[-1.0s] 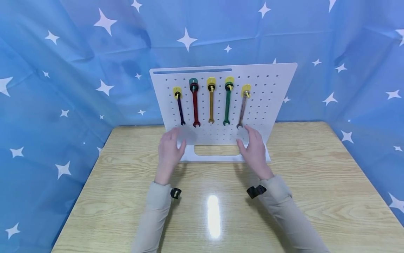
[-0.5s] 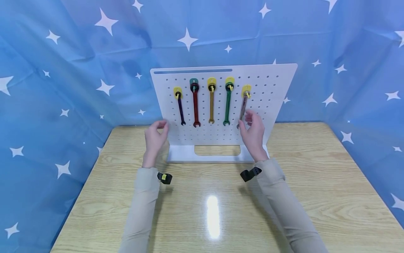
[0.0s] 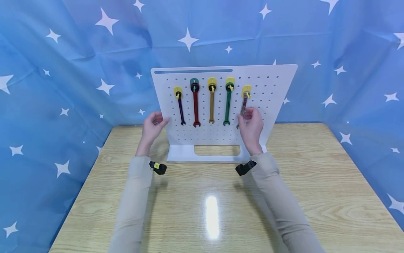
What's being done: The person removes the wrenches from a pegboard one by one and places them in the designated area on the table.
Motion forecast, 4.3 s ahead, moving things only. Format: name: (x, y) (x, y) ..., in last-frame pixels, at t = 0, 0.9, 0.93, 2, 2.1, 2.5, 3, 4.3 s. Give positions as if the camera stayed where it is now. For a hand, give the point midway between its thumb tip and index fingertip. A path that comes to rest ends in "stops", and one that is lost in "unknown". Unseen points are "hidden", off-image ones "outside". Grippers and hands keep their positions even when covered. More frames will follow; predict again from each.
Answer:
silver wrench: (243, 110) (243, 110) (243, 110) (244, 113) (244, 114) (244, 116) (244, 120) (261, 136)
right hand: (247, 111) (248, 111) (248, 111) (248, 115) (248, 115) (247, 118) (249, 121) (264, 137)

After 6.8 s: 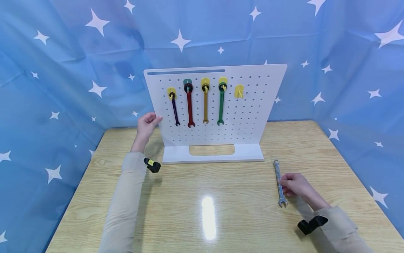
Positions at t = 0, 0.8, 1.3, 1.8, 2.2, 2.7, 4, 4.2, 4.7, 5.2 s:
right hand: (285, 184) (287, 185) (286, 184) (284, 182) (284, 182) (276, 160) (232, 116) (228, 113) (225, 109) (225, 109)

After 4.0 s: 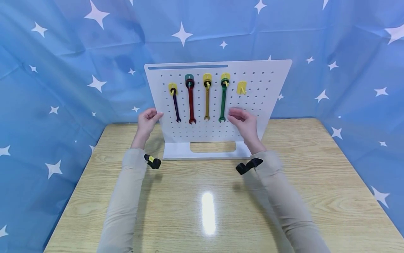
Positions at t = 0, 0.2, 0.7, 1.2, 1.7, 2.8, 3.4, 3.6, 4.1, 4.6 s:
green wrench: (223, 101) (223, 101) (223, 101) (222, 101) (223, 102) (223, 105) (223, 106) (223, 108) (225, 111) (226, 112)
right hand: (234, 113) (230, 110) (227, 106) (227, 106) (227, 108) (227, 113) (227, 114) (227, 116) (228, 120) (230, 120)

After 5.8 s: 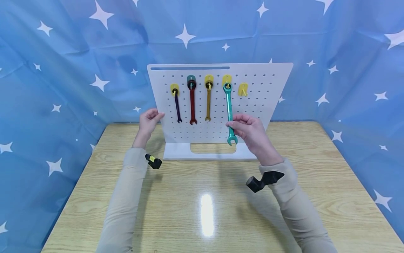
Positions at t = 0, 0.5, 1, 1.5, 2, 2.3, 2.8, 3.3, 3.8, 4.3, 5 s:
green wrench: (230, 114) (235, 115) (247, 128) (262, 140) (276, 152) (282, 161) (290, 172) (292, 178) (291, 180) stops
right hand: (234, 121) (239, 122) (252, 135) (267, 147) (280, 160) (287, 168) (296, 177) (298, 183) (296, 185) (296, 187) (296, 189)

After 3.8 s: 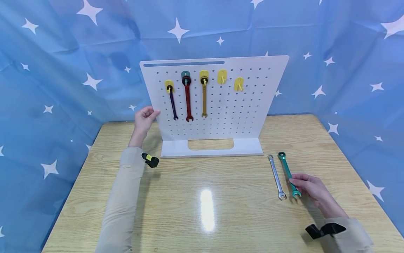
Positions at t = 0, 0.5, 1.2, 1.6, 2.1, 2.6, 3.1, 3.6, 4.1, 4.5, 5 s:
right hand: (294, 179) (294, 181) (294, 183) (295, 184) (293, 173) (275, 158) (256, 145) (241, 135) (226, 125) (215, 115) (209, 109)

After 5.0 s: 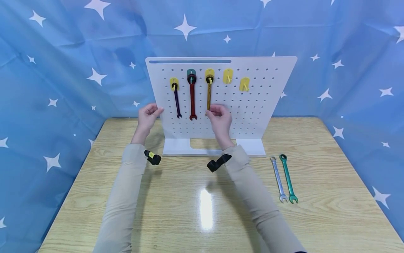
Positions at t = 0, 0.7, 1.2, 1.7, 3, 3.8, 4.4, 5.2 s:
gold wrench: (209, 97) (208, 97) (208, 98) (208, 99) (208, 104) (210, 107) stops
right hand: (213, 108) (212, 104) (213, 104) (213, 105) (210, 115) (214, 118) stops

